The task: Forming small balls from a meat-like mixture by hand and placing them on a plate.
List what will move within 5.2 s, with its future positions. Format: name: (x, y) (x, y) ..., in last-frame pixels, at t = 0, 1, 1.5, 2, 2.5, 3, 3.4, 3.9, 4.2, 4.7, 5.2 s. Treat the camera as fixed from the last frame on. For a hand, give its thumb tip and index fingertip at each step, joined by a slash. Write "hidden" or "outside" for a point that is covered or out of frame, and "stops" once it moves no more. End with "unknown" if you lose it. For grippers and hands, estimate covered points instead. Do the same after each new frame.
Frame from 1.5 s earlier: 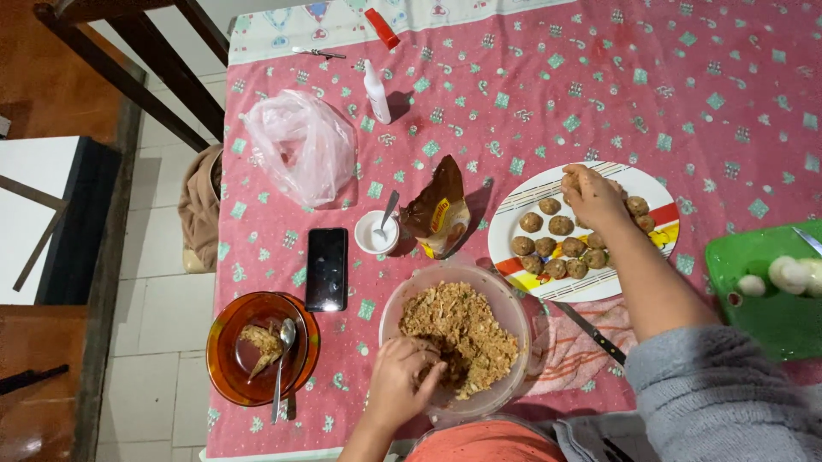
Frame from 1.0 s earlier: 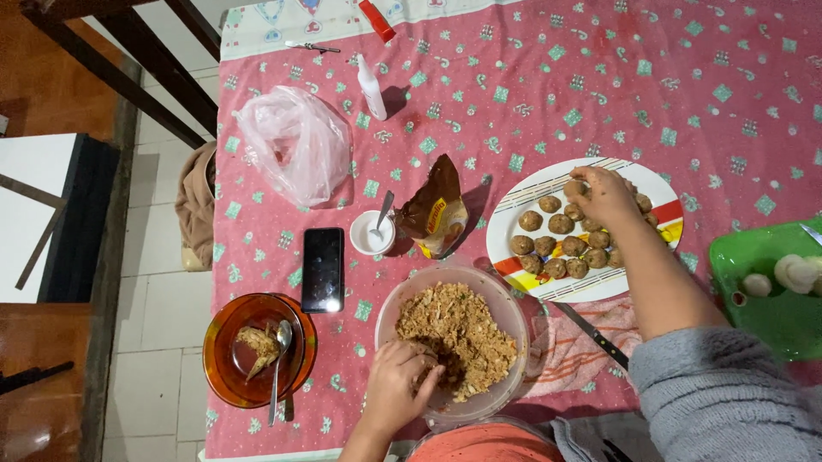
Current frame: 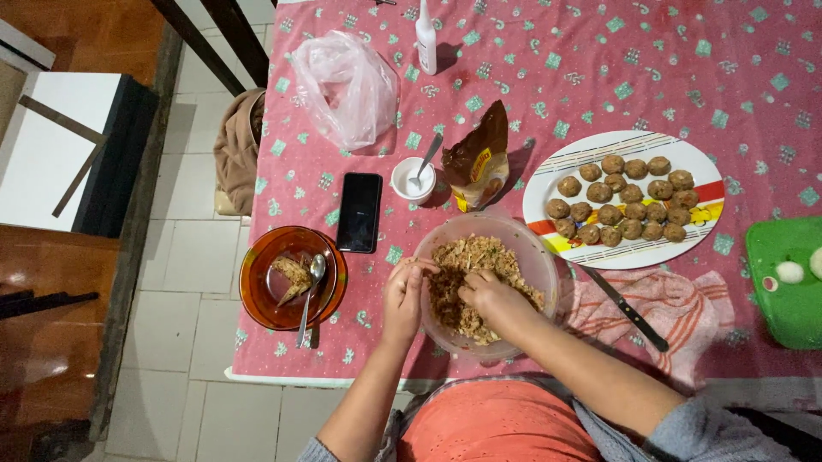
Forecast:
brown meatball: hidden (511, 287) (505, 282) (458, 295) (457, 303) (454, 297) (452, 292) (461, 293) (475, 288) (486, 303) (459, 307)
left hand: (418, 267)/(434, 272) (421, 266)/(434, 274) (427, 269)/(441, 280) (428, 269)/(453, 264) (448, 266)/(449, 285) (499, 307)/(489, 284) (436, 273)/(448, 272) (443, 268)/(457, 272) (451, 270)/(450, 301) (445, 273)/(456, 277) (431, 267)/(466, 277)
right hand: (483, 303)/(463, 292) (510, 244)/(499, 262) (499, 246)/(500, 264) (504, 252)/(456, 271) (494, 261)/(483, 257) (503, 255)/(472, 276) (484, 263)/(493, 283) (476, 281)/(465, 273) (491, 259)/(485, 266) (485, 270)/(481, 279) (456, 306)/(454, 307)

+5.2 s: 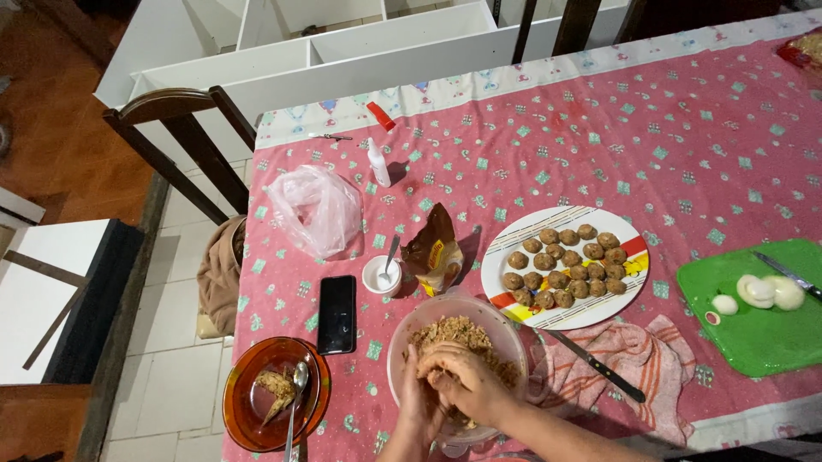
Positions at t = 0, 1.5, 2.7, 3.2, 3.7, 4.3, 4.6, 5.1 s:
brown meatball: (438, 379) (439, 383) (432, 364) (438, 377) (460, 379) (435, 372) (431, 368) (464, 373)
left hand: (408, 345)/(442, 351) (412, 349)/(444, 350) (403, 346)/(419, 342) (424, 352)/(438, 366) (448, 375)/(445, 350) (412, 350)/(433, 357) (415, 354)/(424, 366) (413, 351)/(424, 334)
right hand: (432, 373)/(433, 378) (436, 361)/(433, 370) (446, 341)/(451, 353) (450, 337)/(453, 326) (456, 354)/(448, 360) (430, 380)/(427, 335) (458, 339)/(451, 329) (458, 343)/(457, 355)

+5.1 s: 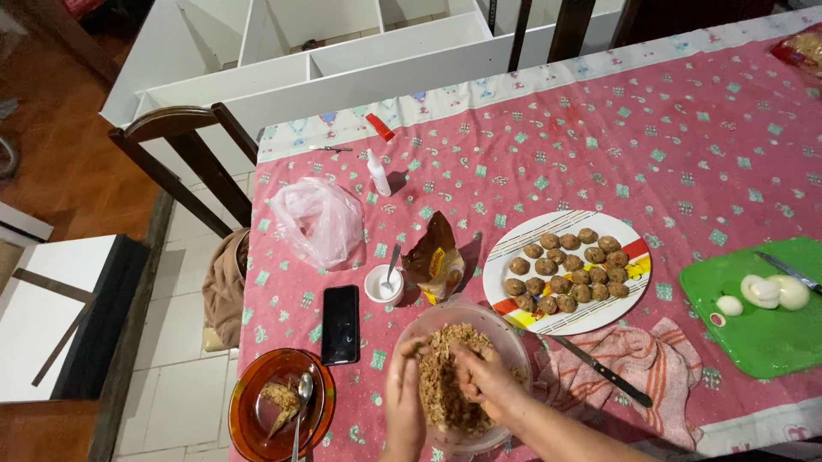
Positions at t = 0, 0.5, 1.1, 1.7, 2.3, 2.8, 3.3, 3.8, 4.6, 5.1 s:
brown meatball: (465, 380) (462, 380) (457, 381) (435, 387) (461, 355) (500, 270) (495, 272) stops
left hand: (413, 359)/(424, 341) (421, 361)/(442, 361) (448, 389)/(432, 349) (414, 364)/(443, 362) (412, 367)/(417, 325) (436, 381)/(426, 364) (432, 378)/(427, 372) (431, 379)/(428, 374) (395, 367)/(391, 353) (393, 367)/(390, 354)
right hand: (459, 350)/(458, 361) (422, 396)/(428, 391) (455, 345)/(440, 363) (418, 407)/(425, 367) (464, 327)/(446, 339) (493, 282)/(497, 257) (491, 287)/(495, 259) (497, 255)/(502, 244) (451, 412)/(422, 377) (442, 405)/(445, 399)

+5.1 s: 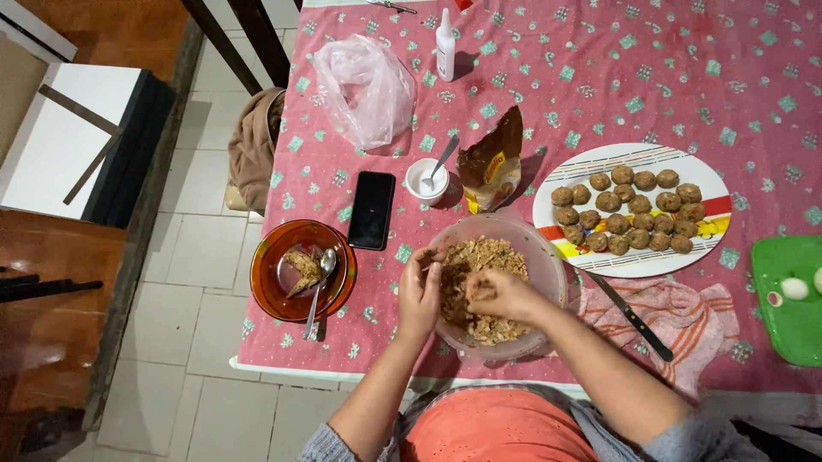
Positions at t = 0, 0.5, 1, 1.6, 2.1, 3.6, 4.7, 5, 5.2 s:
brown meatball: (483, 290) (504, 286) (508, 278) (467, 289) (470, 288) (476, 285) (477, 278) (468, 285) (469, 281)
left hand: (435, 264)/(433, 252) (439, 263)/(436, 253) (445, 263)/(451, 253) (459, 255)/(461, 279) (452, 250)/(464, 276) (459, 248)/(477, 276) (465, 251)/(480, 258) (469, 259)/(471, 260) (460, 258)/(470, 257)
right hand: (473, 310)/(476, 306) (491, 264)/(486, 263) (523, 239)/(521, 275) (528, 245)/(493, 254) (509, 255)/(482, 262) (537, 256)/(519, 250) (523, 285)/(517, 278) (544, 283)/(544, 275) (583, 278)/(582, 263)

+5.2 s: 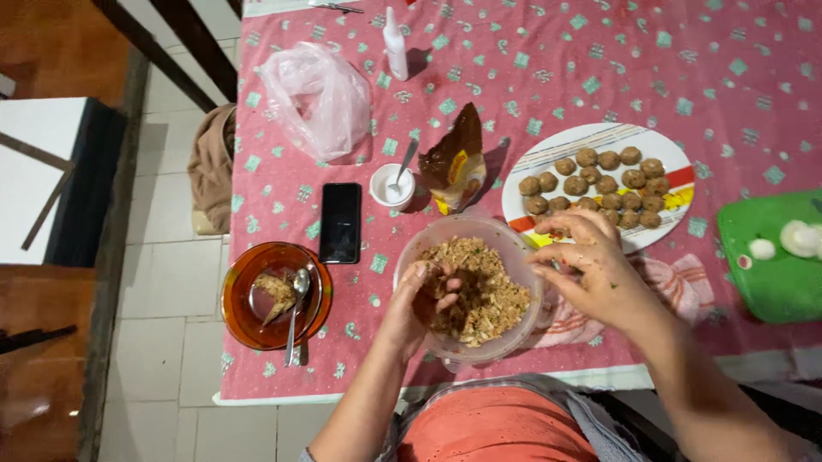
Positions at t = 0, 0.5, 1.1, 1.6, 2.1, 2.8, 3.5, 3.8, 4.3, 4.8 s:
brown meatball: (432, 290) (443, 284) (447, 286) (431, 283) (433, 298) (464, 286) (434, 290) (420, 293) (427, 288) (467, 283)
left hand: (420, 269)/(431, 265) (435, 267)/(444, 264) (437, 267)/(447, 266) (394, 256)/(436, 258) (410, 262)/(423, 300) (363, 269)/(417, 242) (402, 268)/(436, 262) (395, 267)/(426, 260) (404, 256)/(416, 268) (479, 292)/(466, 261)
right hand: (539, 274)/(536, 259) (605, 334)/(595, 273) (634, 315)/(658, 258) (648, 313)/(661, 274) (503, 296)/(500, 269) (466, 262)/(457, 261) (450, 252)/(434, 274) (408, 313)/(401, 275) (478, 246)/(471, 243) (476, 247)/(448, 265)

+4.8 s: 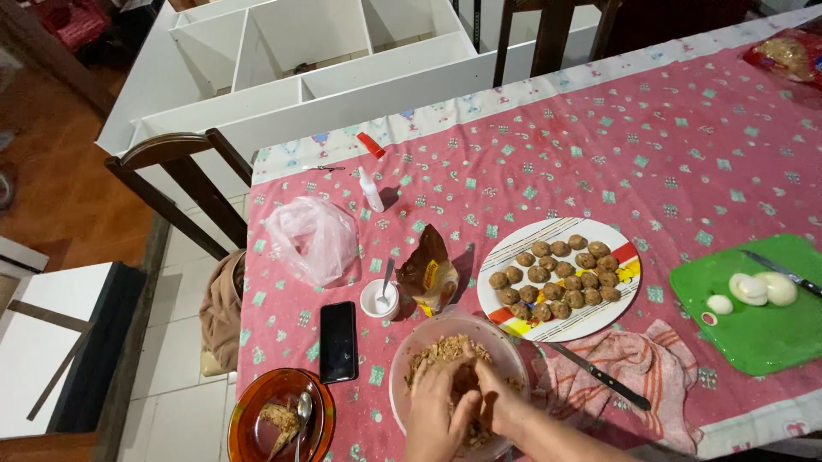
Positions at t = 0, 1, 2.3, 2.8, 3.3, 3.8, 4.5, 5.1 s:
brown meatball: (466, 384) (452, 390) hidden (443, 386) (438, 404) (434, 404) (429, 405) hidden
left hand: (476, 390)/(460, 361) (432, 371)/(455, 385) (458, 380)/(466, 403) (417, 372)/(435, 359) (414, 372)/(431, 379) (449, 390)/(462, 387) (405, 369)/(443, 378) (454, 384)/(465, 370)
right hand: (471, 348)/(448, 368) (464, 357)/(444, 380) (474, 363)/(465, 394) (453, 369)/(452, 382) (421, 404)/(429, 394) (461, 360)/(447, 371) (416, 420)/(419, 394) (466, 357)/(440, 370)

